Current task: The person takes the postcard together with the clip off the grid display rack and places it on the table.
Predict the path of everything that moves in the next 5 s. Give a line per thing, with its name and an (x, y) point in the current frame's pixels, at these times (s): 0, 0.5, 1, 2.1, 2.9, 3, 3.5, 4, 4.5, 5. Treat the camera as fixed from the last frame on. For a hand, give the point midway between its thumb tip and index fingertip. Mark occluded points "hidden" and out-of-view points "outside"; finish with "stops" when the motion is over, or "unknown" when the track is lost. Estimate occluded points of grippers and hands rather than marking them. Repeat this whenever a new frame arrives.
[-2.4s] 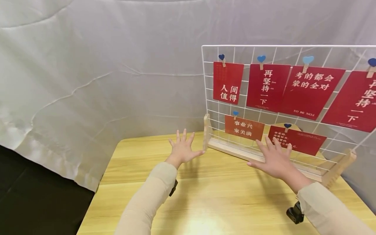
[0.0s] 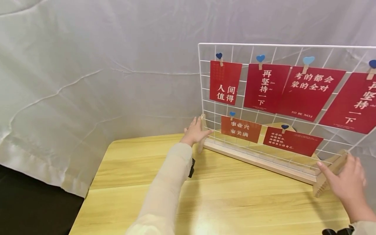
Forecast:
right hand: (335, 158) (336, 155) (336, 156) (336, 154) (341, 153) (341, 153) (342, 152) (342, 152) (338, 152) (337, 153)

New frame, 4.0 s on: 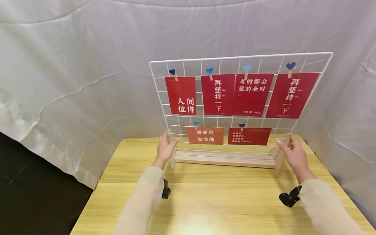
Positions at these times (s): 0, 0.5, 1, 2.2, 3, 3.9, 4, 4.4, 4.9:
left hand: (173, 134) (174, 135) (173, 136) (171, 136) (169, 133) (168, 116) (168, 113) (168, 100) (168, 86)
right hand: (287, 137) (285, 138) (284, 139) (284, 139) (270, 141) (237, 134) (233, 132) (218, 123) (206, 119)

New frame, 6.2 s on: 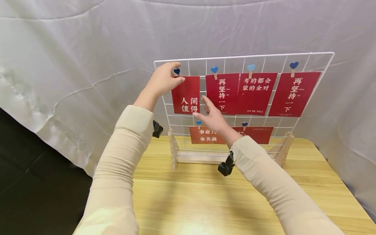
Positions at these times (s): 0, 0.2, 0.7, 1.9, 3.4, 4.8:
red postcard reading 人间值得: (186, 95) (186, 95) (185, 96) (183, 101) (200, 123) (227, 152)
dark blue heart clip: (177, 72) (177, 72) (178, 73) (177, 73) (181, 99) (183, 143)
left hand: (184, 71) (183, 71) (180, 70) (175, 68) (180, 95) (182, 141)
right hand: (199, 104) (198, 103) (198, 103) (196, 109) (213, 129) (240, 155)

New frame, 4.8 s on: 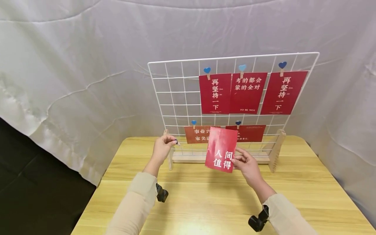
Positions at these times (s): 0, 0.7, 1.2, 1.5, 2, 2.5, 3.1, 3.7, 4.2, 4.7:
red postcard reading 人间值得: (222, 150) (236, 163) (246, 172) (252, 176) (261, 186) (267, 189) stops
dark blue heart clip: (178, 143) (175, 159) (172, 170) (171, 174) (168, 181) (169, 188) (169, 186) (167, 187) stops
left hand: (177, 141) (175, 157) (172, 168) (170, 172) (168, 179) (170, 184) (170, 183) (167, 183) (166, 174) (173, 158)
right hand: (235, 153) (250, 167) (259, 175) (266, 179) (274, 187) (283, 193) (284, 192) (286, 193) (279, 183) (263, 168)

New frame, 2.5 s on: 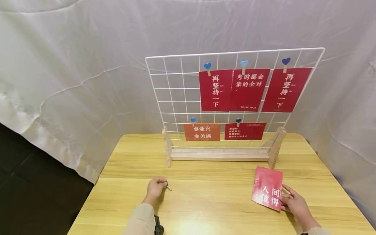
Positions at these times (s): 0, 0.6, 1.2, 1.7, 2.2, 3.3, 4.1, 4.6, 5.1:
left hand: (168, 182) (168, 182) (166, 181) (164, 173) (171, 156) (189, 117) (195, 83) (203, 70) (210, 65)
right hand: (283, 191) (284, 190) (285, 191) (279, 181) (263, 166) (242, 131) (237, 111) (235, 102) (233, 100)

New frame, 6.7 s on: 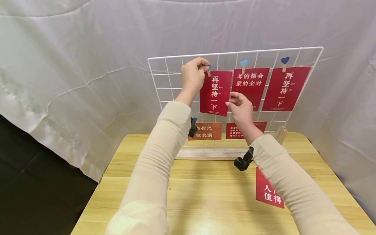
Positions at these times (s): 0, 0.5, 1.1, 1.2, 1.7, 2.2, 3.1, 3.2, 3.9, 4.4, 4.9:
red postcard reading 再坚持一下: (215, 93) (215, 95) (217, 99) (218, 100) (220, 108) (222, 114) (229, 135) (230, 137) (234, 154) (235, 164) (237, 170)
bright blue heart clip: (209, 70) (210, 68) (210, 72) (208, 74) (202, 87) (196, 103) (188, 128) (187, 131) (175, 153) (168, 166) (163, 174)
left hand: (210, 65) (211, 63) (209, 67) (207, 69) (200, 83) (195, 100) (188, 125) (186, 128) (175, 149) (169, 163) (164, 172)
right hand: (229, 97) (229, 99) (230, 103) (232, 104) (234, 111) (236, 116) (244, 137) (245, 139) (248, 156) (248, 164) (249, 171)

